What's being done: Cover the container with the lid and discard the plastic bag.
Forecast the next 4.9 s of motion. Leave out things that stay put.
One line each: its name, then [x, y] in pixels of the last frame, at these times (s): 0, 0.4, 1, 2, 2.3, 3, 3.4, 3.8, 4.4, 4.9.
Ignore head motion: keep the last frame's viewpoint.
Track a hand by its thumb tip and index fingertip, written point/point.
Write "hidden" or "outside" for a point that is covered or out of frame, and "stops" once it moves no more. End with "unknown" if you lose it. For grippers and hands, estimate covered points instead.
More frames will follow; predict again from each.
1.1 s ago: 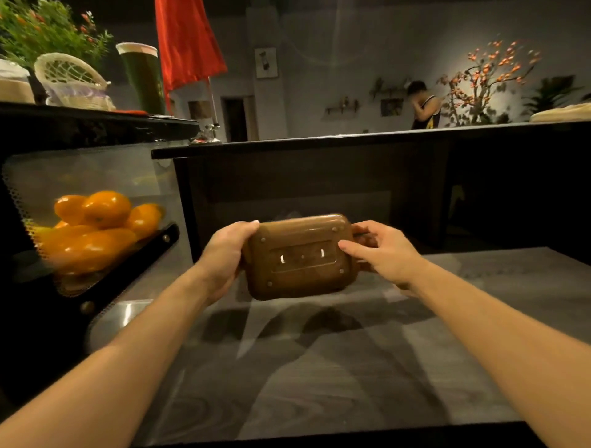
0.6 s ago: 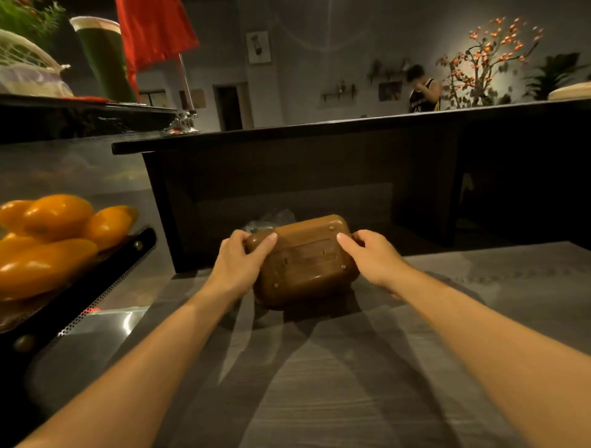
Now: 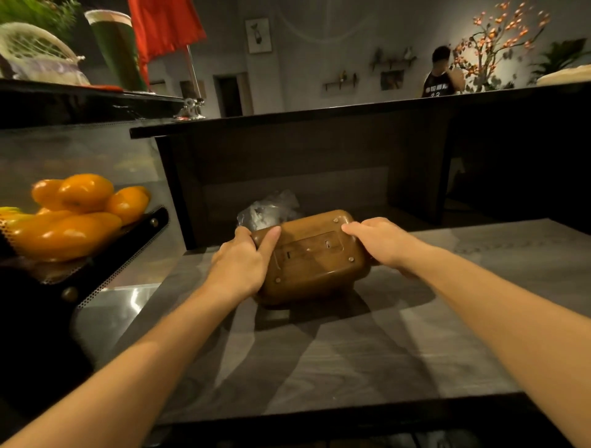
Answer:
brown plastic lid: [310, 257] [300, 246] [295, 259] [296, 254] [294, 256] [297, 255] [297, 256] [297, 257] [299, 258] [311, 258]
left hand: [275, 223]/[256, 239] [270, 206]/[252, 240] [274, 218]/[260, 249] [266, 231]/[259, 236] [262, 232]/[257, 235] [269, 231]/[272, 231] [272, 233]/[271, 237] [272, 233]/[277, 231] [289, 235]/[278, 236] [295, 235]/[283, 237]
right hand: [341, 221]/[341, 242] [336, 216]/[343, 239] [321, 294]/[316, 225] [321, 275]/[307, 224] [319, 275]/[305, 227] [321, 275]/[307, 225] [320, 278]/[307, 229] [318, 281]/[309, 228] [312, 278]/[309, 228] [334, 283]/[322, 229]

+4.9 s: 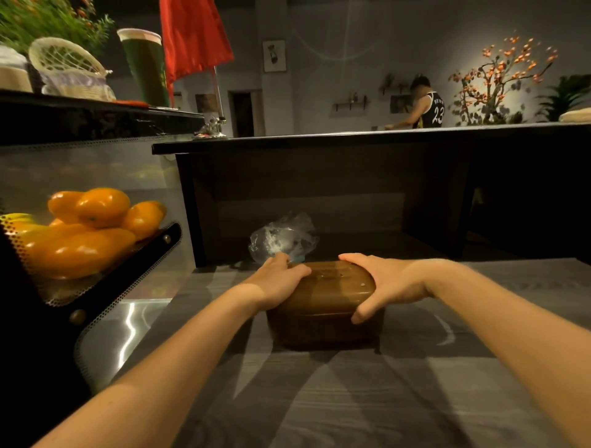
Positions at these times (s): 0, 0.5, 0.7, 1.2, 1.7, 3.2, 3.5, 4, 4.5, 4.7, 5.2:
brown plastic lid: [326, 287] [368, 290] [369, 290] [382, 284] [382, 284] [382, 284] [382, 284] [382, 284] [382, 284] [382, 284] hidden
brown plastic container: [326, 331] [382, 331] [385, 328] [404, 310] [404, 310] [404, 310] [404, 310] [404, 310] [404, 310] [404, 310] hidden
clear plastic bag with light blue straw: [284, 239] [284, 239] [284, 239] [284, 239] [284, 239] [261, 277] [305, 292] [440, 291] outside outside outside
left hand: [312, 263]/[298, 263] [334, 278]/[332, 275] [321, 291]/[330, 279] [265, 302]/[273, 295] [260, 284]/[264, 283] [247, 268]/[253, 279] [304, 273]/[308, 285] [461, 318]/[446, 288] outside outside outside
right hand: [353, 319]/[340, 257] [332, 318]/[320, 263] [350, 319]/[325, 275] [280, 311]/[275, 295] [277, 284]/[273, 266] [255, 309]/[244, 293] [319, 282]/[298, 279] [473, 252]/[416, 284] outside outside outside

